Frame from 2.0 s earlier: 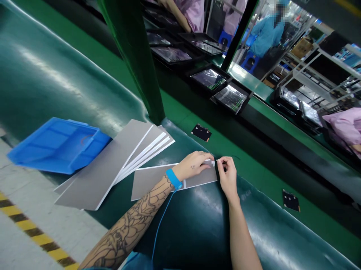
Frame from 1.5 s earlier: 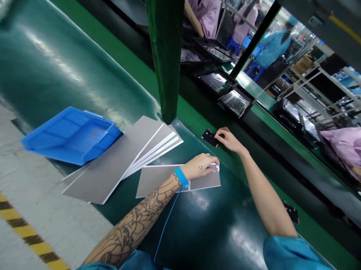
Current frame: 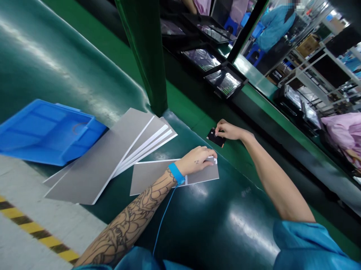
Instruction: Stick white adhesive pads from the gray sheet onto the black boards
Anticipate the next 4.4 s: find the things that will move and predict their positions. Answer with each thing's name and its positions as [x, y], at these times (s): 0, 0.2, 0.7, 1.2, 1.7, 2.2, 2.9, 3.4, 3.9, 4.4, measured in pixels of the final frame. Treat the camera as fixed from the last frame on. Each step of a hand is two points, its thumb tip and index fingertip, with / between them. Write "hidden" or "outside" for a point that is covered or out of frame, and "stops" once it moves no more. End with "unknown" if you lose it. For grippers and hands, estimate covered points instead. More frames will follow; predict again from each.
small white adhesive pad: [216, 134] [217, 136] [227, 143] [227, 143] [227, 143] [227, 143] [227, 143] [227, 143] [227, 143] hidden
left hand: [213, 163]/[216, 160] [212, 163]/[216, 160] [213, 162]/[216, 158] [212, 155]/[214, 150] [213, 158]/[216, 153] [213, 158]/[215, 154] [210, 159]/[213, 155] [208, 161]/[212, 157] stops
right hand: [217, 135]/[216, 136] [217, 136]/[218, 134] [230, 154]/[229, 152] [216, 159]/[216, 153] [217, 159]/[214, 157] [214, 160]/[211, 157] [214, 160]/[210, 160] [211, 161]/[210, 161] stops

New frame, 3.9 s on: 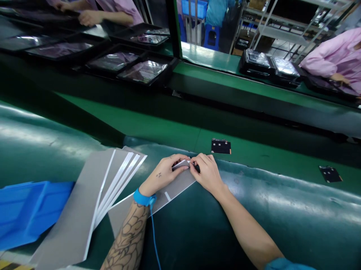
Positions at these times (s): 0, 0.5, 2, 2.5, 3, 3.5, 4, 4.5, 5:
gray sheet with white adhesive pads: [153, 197] [150, 200] [171, 187] [171, 186] stops
small white adhesive pad: [189, 161] hidden [198, 160] [199, 158] stops
left hand: [188, 165]/[191, 160] [190, 167]/[192, 160] [196, 165]/[195, 159] stops
right hand: [192, 164]/[191, 165] [193, 165]/[192, 166] [197, 162]/[200, 160] [199, 161]/[201, 157] [200, 160]/[202, 157] [198, 162]/[200, 157] [198, 161]/[200, 157] [198, 161]/[199, 158] [199, 159]/[201, 155]

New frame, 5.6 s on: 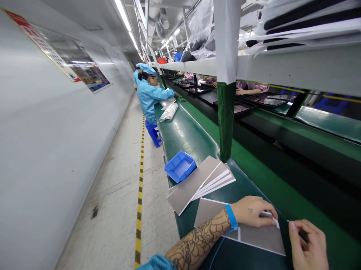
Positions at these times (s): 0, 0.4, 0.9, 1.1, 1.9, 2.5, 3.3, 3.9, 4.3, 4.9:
left hand: [278, 227]/[276, 220] [278, 227]/[276, 220] [278, 227]/[276, 220] [277, 226]/[275, 222] [277, 227]/[276, 221] [278, 233]/[276, 222] [278, 236]/[275, 225] [278, 243]/[279, 227] [278, 242]/[277, 229] [278, 242]/[276, 227]

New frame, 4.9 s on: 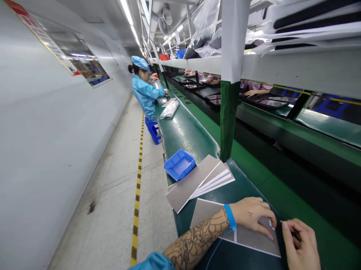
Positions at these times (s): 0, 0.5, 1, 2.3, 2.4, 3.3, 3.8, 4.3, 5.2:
left hand: [275, 242]/[273, 227] [275, 242]/[273, 228] [281, 238]/[280, 220] [283, 235]/[280, 219] [282, 234]/[280, 219] [280, 245]/[281, 218] [281, 244]/[280, 218] [281, 243]/[281, 216] [282, 241]/[280, 214]

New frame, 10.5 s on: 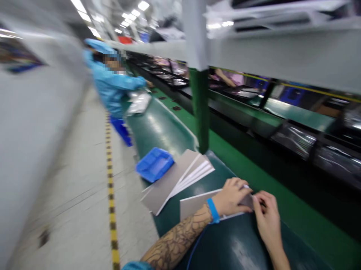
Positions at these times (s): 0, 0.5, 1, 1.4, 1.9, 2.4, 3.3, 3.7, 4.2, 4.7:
gray sheet with white adhesive pads: [217, 208] [209, 203] [209, 204] [211, 200] [212, 199] stops
left hand: [252, 213]/[252, 191] [245, 201]/[246, 180] [242, 206]/[244, 185] [242, 203]/[249, 186] [243, 203]/[249, 189] [248, 200]/[250, 190] [251, 210]/[249, 192] [250, 208]/[248, 192] [249, 207]/[249, 192] [248, 202]/[248, 188]
right hand: [252, 198]/[251, 199] [257, 196]/[254, 197] [257, 196]/[254, 198] [259, 196]/[256, 198] [259, 196]/[256, 198] [259, 196]/[256, 197] [259, 196]/[256, 197] stops

